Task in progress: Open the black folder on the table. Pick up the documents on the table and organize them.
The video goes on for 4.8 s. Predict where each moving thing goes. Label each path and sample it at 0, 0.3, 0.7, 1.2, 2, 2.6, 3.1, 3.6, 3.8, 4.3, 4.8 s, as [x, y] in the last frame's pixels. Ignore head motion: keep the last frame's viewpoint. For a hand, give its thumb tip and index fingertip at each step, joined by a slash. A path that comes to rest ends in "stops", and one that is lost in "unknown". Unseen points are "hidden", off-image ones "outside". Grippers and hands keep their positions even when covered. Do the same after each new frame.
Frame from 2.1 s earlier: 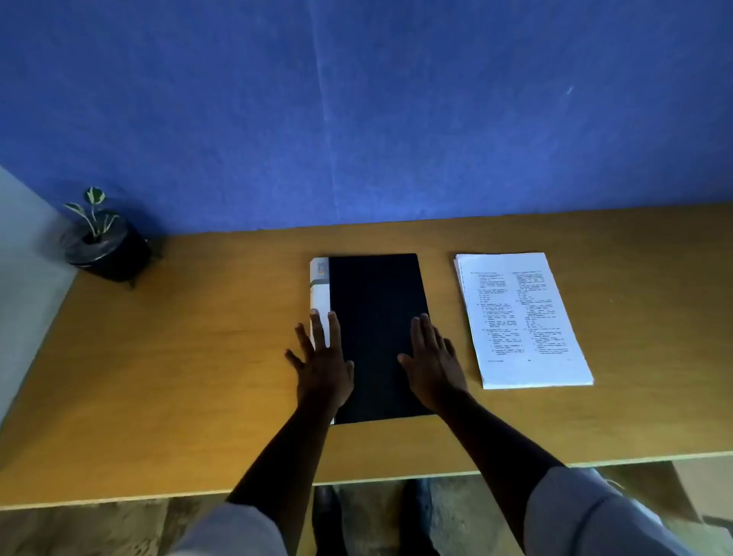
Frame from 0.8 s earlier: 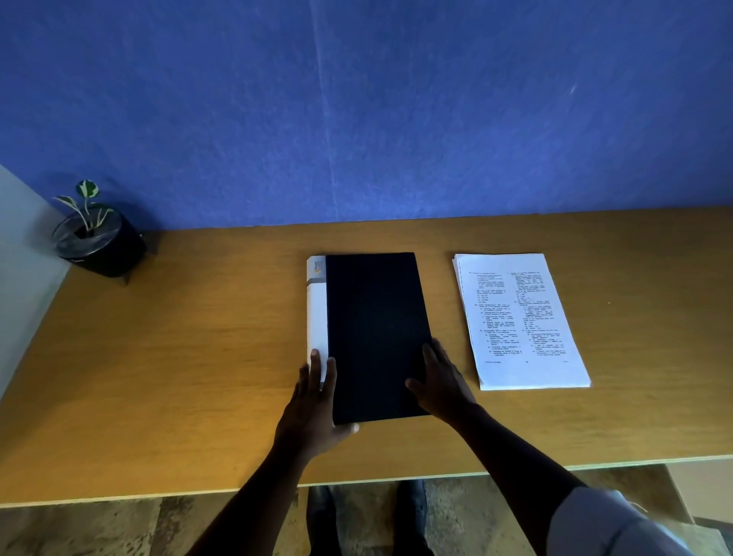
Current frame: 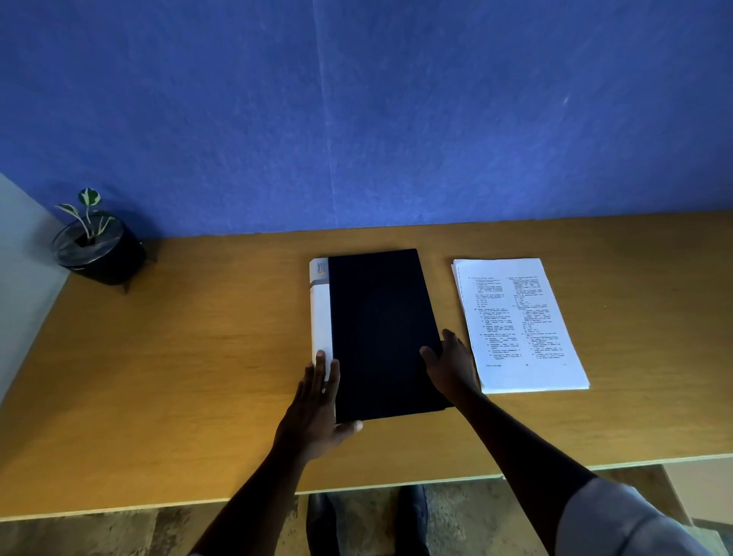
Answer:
black folder: [376, 334] [375, 331] [364, 328] [350, 334] [296, 343] [298, 338] [301, 339] [303, 341] [303, 334] stops
left hand: [365, 424]/[333, 360] [358, 385]/[332, 348] [385, 299]/[367, 274] [367, 271]/[350, 238] [199, 281]/[202, 251] [190, 324]/[172, 309] [207, 341]/[180, 326] [206, 353]/[193, 339] [251, 342]/[242, 323] [317, 348]/[305, 333] [320, 348]/[305, 331]
right hand: [424, 348]/[438, 338] [428, 333]/[436, 326] [407, 320]/[410, 304] [354, 314]/[348, 300] [355, 363]/[376, 334] [351, 399]/[369, 352] [353, 403]/[371, 352] [353, 402]/[371, 351] [352, 397]/[371, 349] [358, 381]/[384, 331] [358, 383]/[384, 331]

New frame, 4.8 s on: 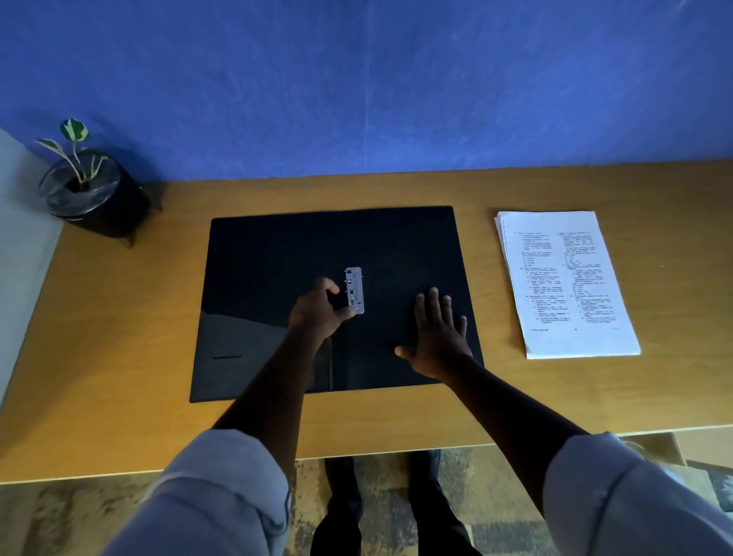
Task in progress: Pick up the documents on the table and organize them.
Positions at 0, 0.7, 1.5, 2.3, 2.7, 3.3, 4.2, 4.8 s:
left hand: [353, 310]/[336, 291] [347, 290]/[348, 279] [343, 254]/[348, 250] [344, 272]/[351, 236] [341, 282]/[331, 243] [407, 296]/[402, 260] [533, 296]/[525, 279] [538, 282]/[528, 283]
right hand: [395, 348]/[422, 292] [394, 349]/[422, 294] [394, 348]/[421, 294] [395, 349]/[422, 294] [395, 347]/[423, 293] [433, 322]/[458, 278] [574, 303]/[611, 271] [581, 314]/[612, 285]

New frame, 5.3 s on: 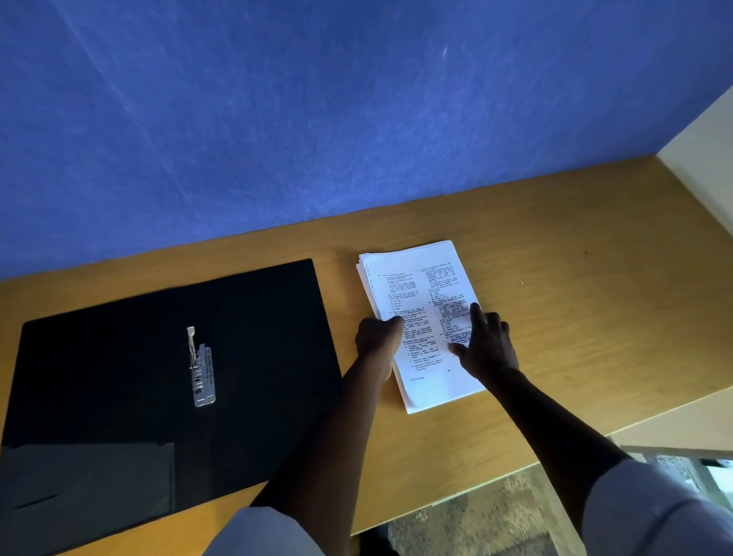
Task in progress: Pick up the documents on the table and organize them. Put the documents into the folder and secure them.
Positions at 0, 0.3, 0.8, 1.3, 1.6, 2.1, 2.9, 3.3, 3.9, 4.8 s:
stack of printed documents: [421, 322] [425, 321] [422, 322] [422, 318] [400, 309] [338, 290] [326, 312] [326, 309] [329, 313] [286, 361]
left hand: [397, 324]/[400, 328] [399, 322]/[402, 327] [388, 333]/[394, 329] [377, 327]/[381, 321] [344, 324]/[349, 319] [268, 323]/[271, 320] [252, 344]/[250, 353] [252, 344]/[247, 355] [248, 343]/[247, 349] [225, 383]/[224, 381]
right hand: [452, 350]/[474, 310] [452, 350]/[473, 310] [452, 350]/[472, 309] [446, 342]/[474, 313] [427, 318]/[445, 303] [397, 309]/[393, 303] [388, 326]/[381, 308] [390, 325]/[384, 308] [392, 327]/[386, 312] [343, 349]/[346, 346]

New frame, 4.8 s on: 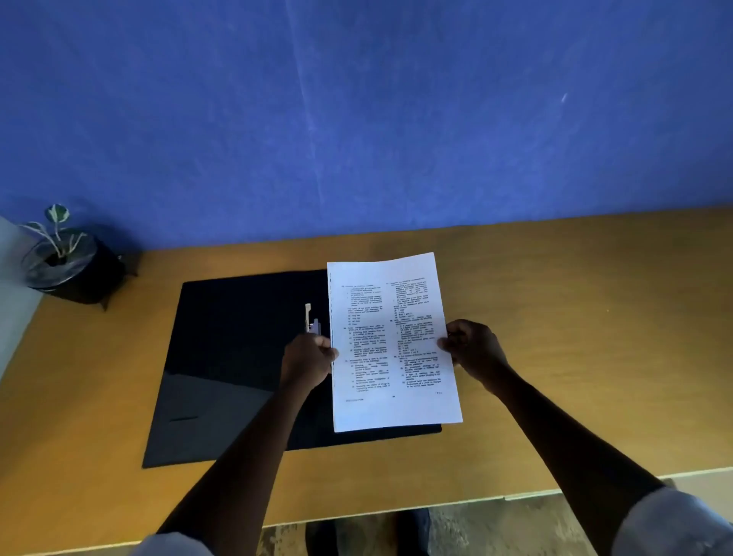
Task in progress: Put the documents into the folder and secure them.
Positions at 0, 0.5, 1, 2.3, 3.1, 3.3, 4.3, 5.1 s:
stack of printed documents: [391, 342] [379, 350] [378, 347] [368, 341] stops
left hand: [335, 352]/[333, 352] [324, 362]/[322, 360] [319, 365]/[319, 357] [309, 366]/[311, 365] [303, 369]/[308, 370] [302, 369]/[307, 368] [301, 370]/[307, 368] [329, 427]/[299, 374]
right hand: [439, 341]/[441, 339] [423, 349]/[424, 345] [420, 345]/[421, 341] [408, 340]/[408, 337] [409, 346]/[415, 335] [409, 346]/[414, 329] [408, 343]/[412, 330] [370, 299]/[375, 276]

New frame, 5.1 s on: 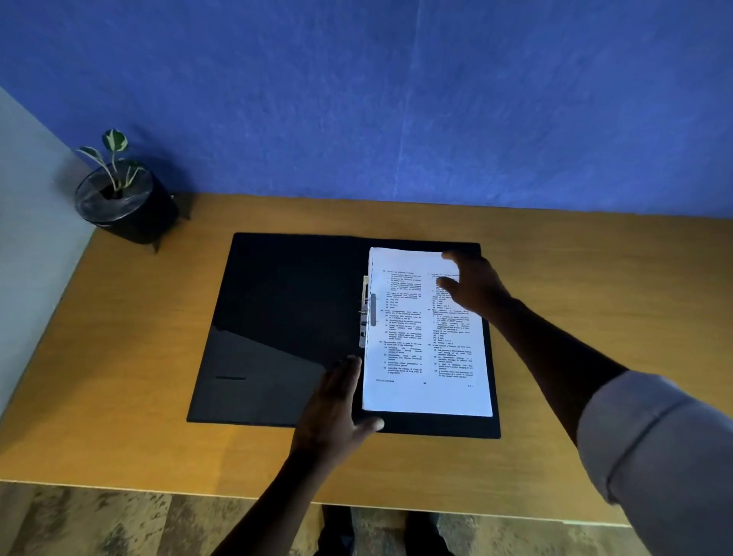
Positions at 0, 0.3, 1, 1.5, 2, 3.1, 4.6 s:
right hand: [440, 282]/[447, 256] [416, 278]/[423, 245] [413, 276]/[416, 247] [415, 276]/[417, 248] [450, 301]/[456, 269] [494, 405]/[492, 383] [405, 336]/[426, 302]

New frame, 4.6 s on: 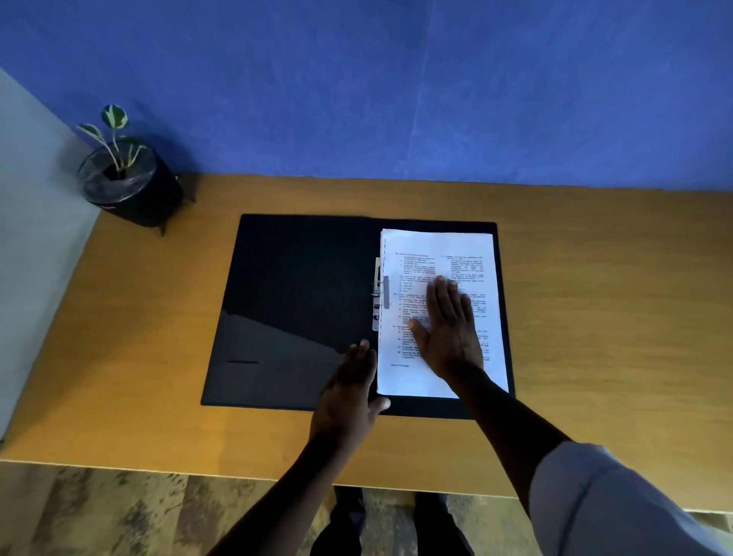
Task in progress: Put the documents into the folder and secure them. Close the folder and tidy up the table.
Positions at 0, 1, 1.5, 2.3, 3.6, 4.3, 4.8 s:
left hand: [388, 396]/[371, 343] [363, 272]/[377, 253] [370, 273]/[374, 282] [379, 312]/[361, 276] [378, 324]/[340, 268] [378, 323]/[339, 269] [367, 341]/[330, 297]

